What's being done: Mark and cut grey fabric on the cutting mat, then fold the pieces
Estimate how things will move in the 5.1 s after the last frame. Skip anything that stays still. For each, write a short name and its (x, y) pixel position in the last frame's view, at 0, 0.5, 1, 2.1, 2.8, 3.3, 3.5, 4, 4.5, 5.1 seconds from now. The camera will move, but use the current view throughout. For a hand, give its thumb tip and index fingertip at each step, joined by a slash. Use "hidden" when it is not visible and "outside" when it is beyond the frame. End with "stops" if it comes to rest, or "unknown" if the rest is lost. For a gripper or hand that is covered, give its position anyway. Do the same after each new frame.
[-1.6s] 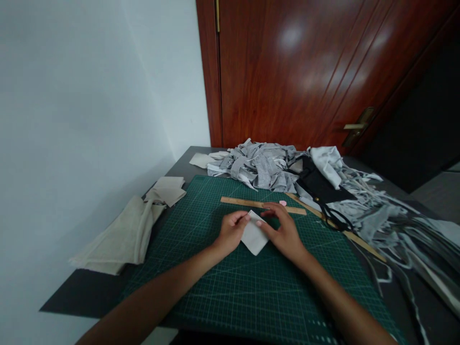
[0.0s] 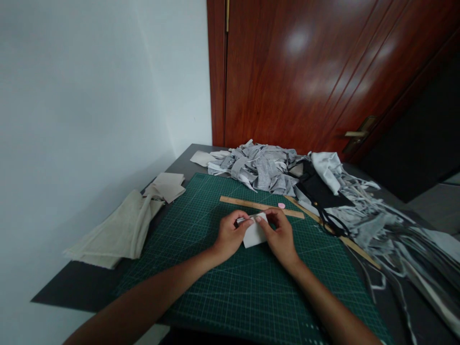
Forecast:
right hand: (258, 217)/(263, 214) (258, 217)/(262, 225) (262, 214)/(266, 224) (263, 216)/(269, 216) (264, 215)/(262, 222) (266, 217)/(262, 221) (265, 216)/(261, 221) (260, 219)/(256, 223) (260, 218)/(260, 220) (259, 220)/(259, 220)

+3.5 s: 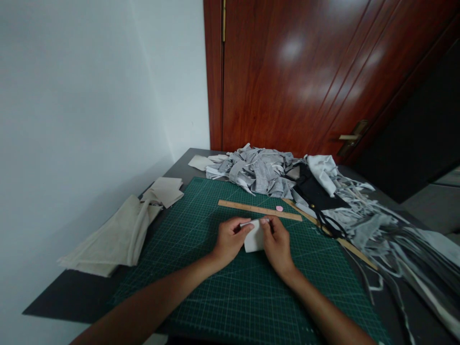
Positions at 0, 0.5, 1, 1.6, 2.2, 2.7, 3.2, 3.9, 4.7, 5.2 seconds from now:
off-white fabric piece: (254, 237) (252, 240) (251, 234) (252, 233) (248, 221) (253, 223) (256, 226) (254, 230) stops
left hand: (253, 225)/(252, 222) (253, 226)/(253, 227) (247, 221)/(246, 226) (246, 220)/(245, 225) (238, 211)/(237, 217) (246, 216)/(242, 223) (250, 219)/(247, 223) (243, 212)/(247, 227) (247, 218)/(250, 228) (250, 220)/(251, 233)
right hand: (263, 220)/(260, 224) (259, 222)/(255, 226) (259, 221)/(258, 223) (258, 224)/(258, 223) (295, 209)/(298, 203) (256, 220)/(254, 217) (263, 217)/(265, 224) (259, 218)/(260, 224) (267, 216)/(265, 227) (265, 217)/(263, 224)

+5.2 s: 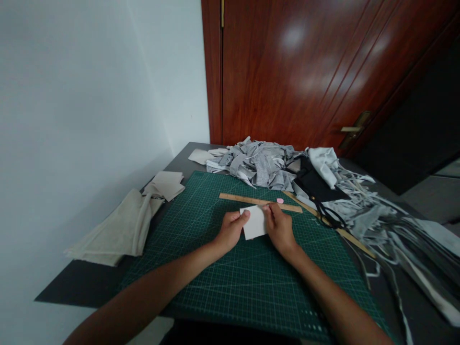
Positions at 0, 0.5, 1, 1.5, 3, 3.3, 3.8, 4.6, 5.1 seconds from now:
off-white fabric piece: (254, 222) (255, 219) (252, 213) (252, 215) (252, 230) (252, 231) (253, 231) (260, 224) (259, 222)
left hand: (250, 211)/(251, 224) (249, 209)/(250, 220) (245, 203)/(246, 214) (248, 205)/(247, 215) (256, 216)/(253, 226) (256, 218)/(253, 227) (258, 221)/(258, 224) stops
right hand: (265, 208)/(263, 215) (271, 204)/(267, 211) (267, 214)/(265, 195) (262, 218)/(256, 208) (255, 221)/(260, 225) (255, 220)/(259, 224) (256, 221)/(260, 224) (268, 211)/(265, 214) (269, 210)/(267, 214)

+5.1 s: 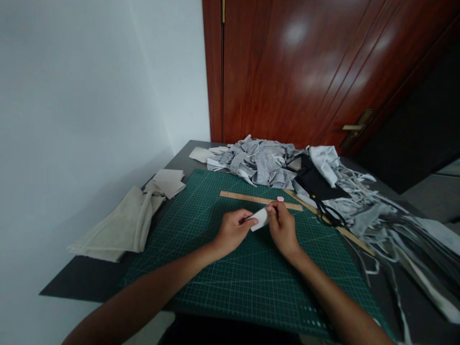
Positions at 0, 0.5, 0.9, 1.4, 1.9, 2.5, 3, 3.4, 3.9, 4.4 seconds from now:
off-white fabric piece: (259, 219) (253, 229) (246, 219) (249, 222) (255, 224) (253, 227) (253, 226) (250, 222) (249, 224) (251, 230)
left hand: (257, 220)/(257, 220) (261, 220)/(255, 230) (250, 208)/(250, 213) (251, 208)/(251, 214) (252, 213)/(252, 214) (255, 216)/(252, 214) (251, 216)/(254, 218) (248, 212)/(250, 214) (250, 214)/(252, 215) (254, 216)/(253, 217)
right hand: (270, 208)/(267, 211) (260, 214)/(258, 218) (253, 224)/(249, 209) (254, 224)/(245, 222) (252, 218)/(249, 217) (251, 219)/(249, 224) (250, 218)/(252, 226) (252, 219)/(257, 207) (255, 216)/(256, 218) (255, 218)/(258, 222)

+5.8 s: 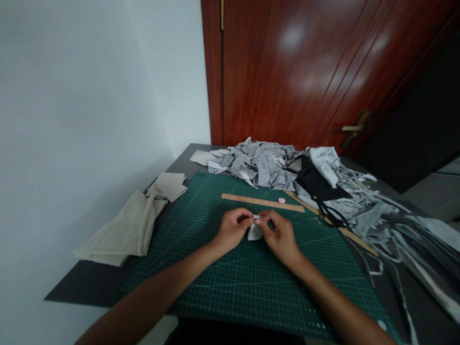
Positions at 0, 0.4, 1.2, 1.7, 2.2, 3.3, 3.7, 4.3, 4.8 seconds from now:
off-white fabric piece: (254, 229) (256, 226) (258, 232) (257, 231) (252, 222) (251, 222) (246, 211) (254, 224) (255, 228)
left hand: (255, 219)/(253, 219) (253, 215)/(251, 216) (260, 220)/(252, 223) (257, 217)/(249, 222) (252, 211)/(244, 217) (257, 221)/(253, 211) (247, 207)/(243, 211) (260, 222)/(257, 205) (259, 218)/(250, 221)
right hand: (257, 220)/(260, 226) (255, 219)/(258, 215) (257, 217)/(259, 222) (258, 215)/(254, 220) (255, 216)/(255, 223) (256, 220)/(256, 220) (257, 216)/(260, 207) (256, 219)/(257, 224) (257, 218)/(259, 226)

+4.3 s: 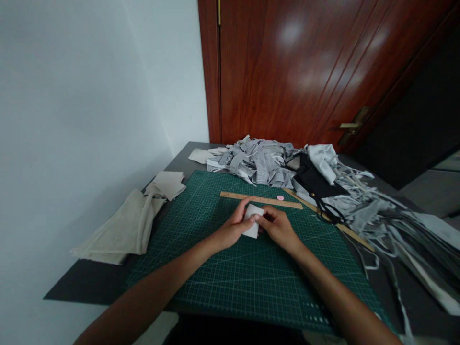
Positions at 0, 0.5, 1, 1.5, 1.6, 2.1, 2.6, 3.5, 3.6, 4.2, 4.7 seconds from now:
off-white fabric piece: (252, 221) (254, 226) (251, 213) (245, 211) (246, 211) (243, 208) (240, 213) (234, 211) (234, 212) (229, 211) (229, 213)
black scissors: (323, 207) (323, 207) (323, 207) (320, 207) (321, 207) (319, 206) hidden hidden hidden (238, 219) (233, 221)
left hand: (258, 220)/(256, 203) (258, 215)/(249, 218) (245, 204)/(243, 207) (239, 197)/(238, 202) (240, 198)/(238, 202) (238, 195)/(238, 197) (238, 196)/(237, 203) (235, 193)/(234, 201) stops
right hand: (254, 216)/(256, 222) (256, 216)/(257, 223) (317, 204)/(313, 199) (325, 212)/(322, 202) (326, 211)/(327, 204) (316, 211)/(325, 204) (293, 190)/(292, 199) (285, 198)/(290, 193) (291, 196)/(292, 194) (257, 240)/(243, 215) (256, 238)/(244, 215)

